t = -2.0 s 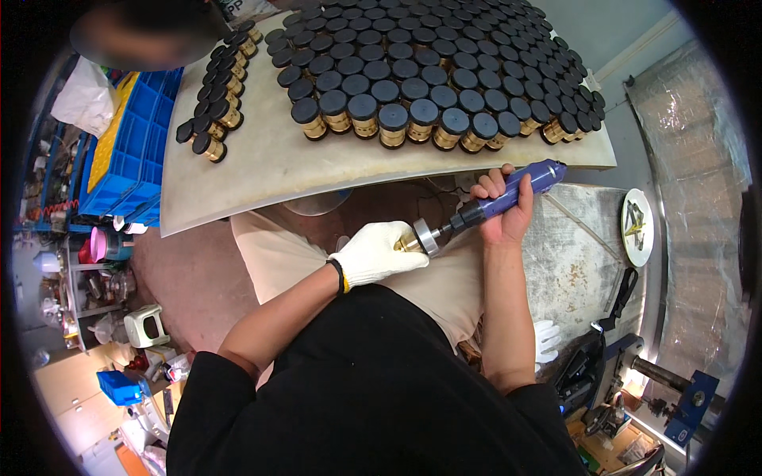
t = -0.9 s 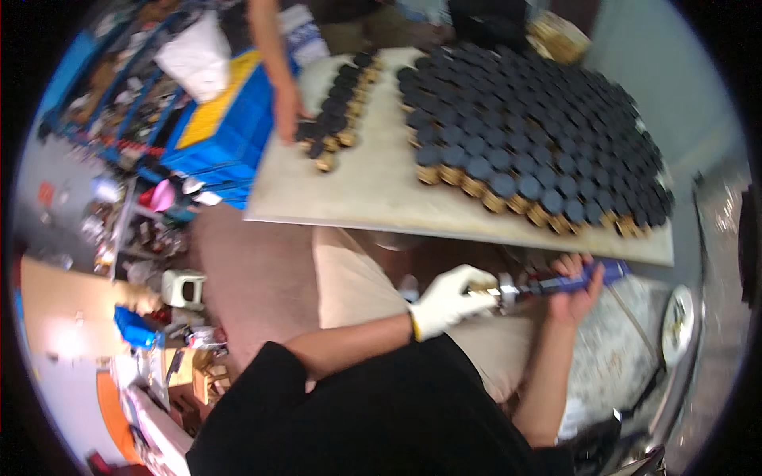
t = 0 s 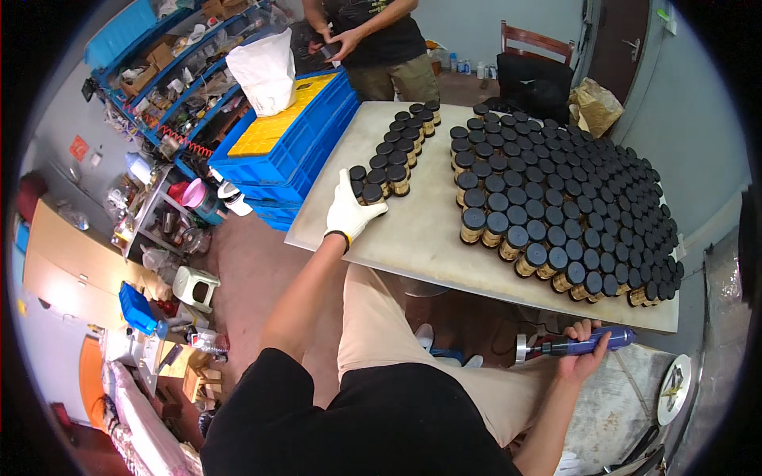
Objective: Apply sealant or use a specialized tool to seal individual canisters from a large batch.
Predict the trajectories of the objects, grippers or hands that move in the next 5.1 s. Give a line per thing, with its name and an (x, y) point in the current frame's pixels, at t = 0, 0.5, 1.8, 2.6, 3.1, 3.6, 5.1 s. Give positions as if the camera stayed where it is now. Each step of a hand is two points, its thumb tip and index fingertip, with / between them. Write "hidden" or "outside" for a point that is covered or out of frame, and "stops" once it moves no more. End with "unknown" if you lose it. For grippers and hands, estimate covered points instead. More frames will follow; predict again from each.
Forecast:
gold canister with black caps: hidden hidden (423, 197) (427, 231) (486, 341) (501, 357) (496, 348)
gold canister with black caps: hidden hidden (447, 194) (433, 217) stops
left hand: (385, 207)/(344, 168) (389, 200)/(345, 169) (454, 174)/(451, 177) (440, 241)/(418, 216) (494, 357)/(490, 341) (505, 377)/(497, 360) (501, 355)/(503, 336)

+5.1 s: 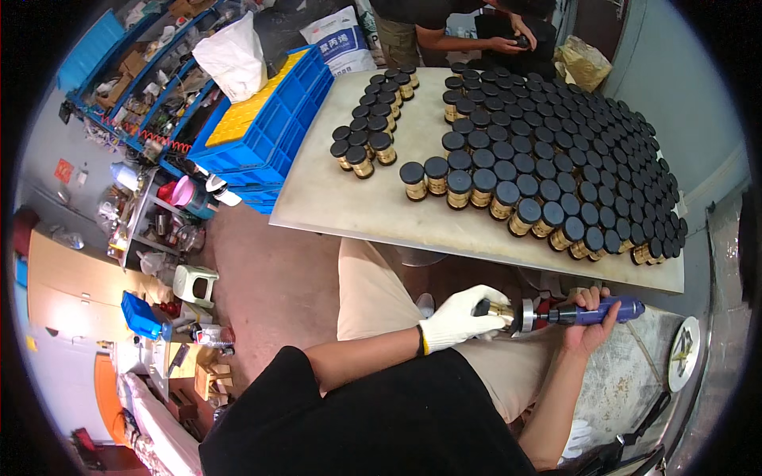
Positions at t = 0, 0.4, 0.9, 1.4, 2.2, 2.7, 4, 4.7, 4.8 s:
gold canister with black caps: (497, 313) (379, 178) (379, 161) stops
gold canister with black caps: (413, 180) (413, 180) (410, 188) (504, 323) (495, 326) (500, 316) (489, 321) (402, 160) (403, 152)
left hand: (502, 320)/(503, 299) (394, 193)/(378, 172) (426, 194)/(417, 187) (510, 345)/(499, 334) (497, 344)/(495, 323) (500, 324)/(504, 310) (494, 321)/(497, 313) (410, 192)/(407, 169) (413, 189)/(413, 162)

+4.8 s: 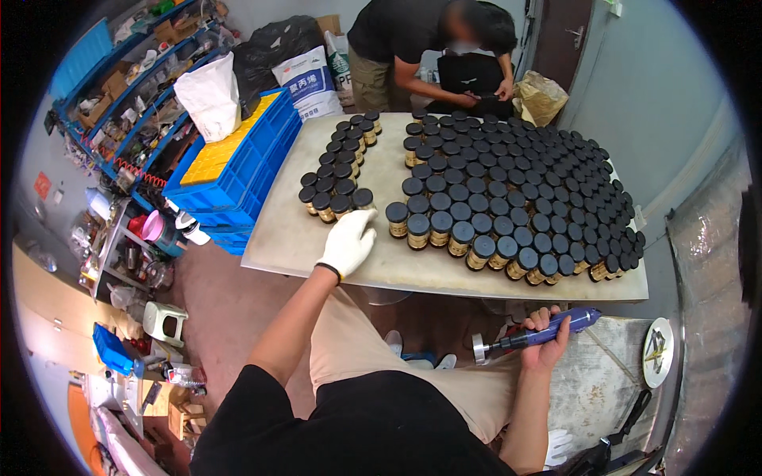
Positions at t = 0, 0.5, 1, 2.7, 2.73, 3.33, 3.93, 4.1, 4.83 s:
gold canister with black caps: (363, 201) (369, 172) stops
gold canister with black caps: (398, 219) (387, 224) (461, 353) (458, 344) (460, 345) (368, 207) (365, 189) stops
gold canister with black caps: (418, 231) (418, 231) (418, 231) (418, 231) (418, 231) (418, 231) (415, 251) (441, 309) (467, 352)
left hand: (374, 235)/(373, 209) (393, 234)/(387, 222) (469, 371)/(463, 361) (466, 353)/(467, 337) (466, 354)/(467, 338) (381, 225)/(363, 199) (425, 255)/(412, 245) (444, 319)/(442, 308) (470, 371)/(460, 357)

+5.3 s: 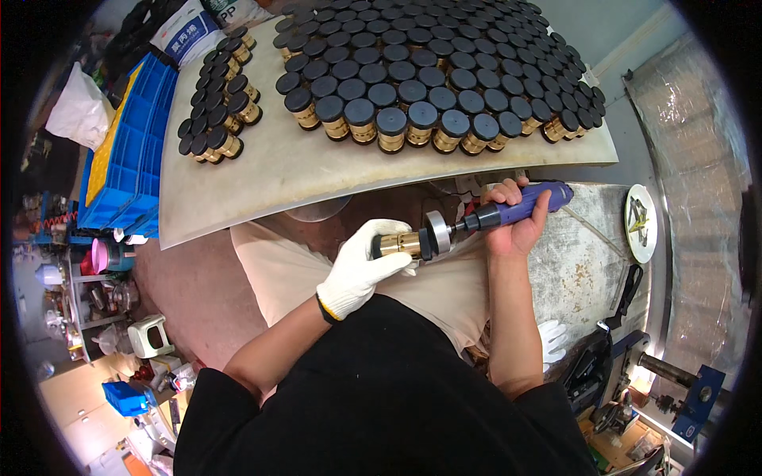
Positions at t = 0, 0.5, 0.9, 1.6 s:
gold canister with black caps: (402, 245) (402, 237) (357, 232) hidden
left hand: (407, 256)/(406, 229) (413, 248)/(408, 225) (386, 238)/(375, 211) (284, 118)/(273, 101)

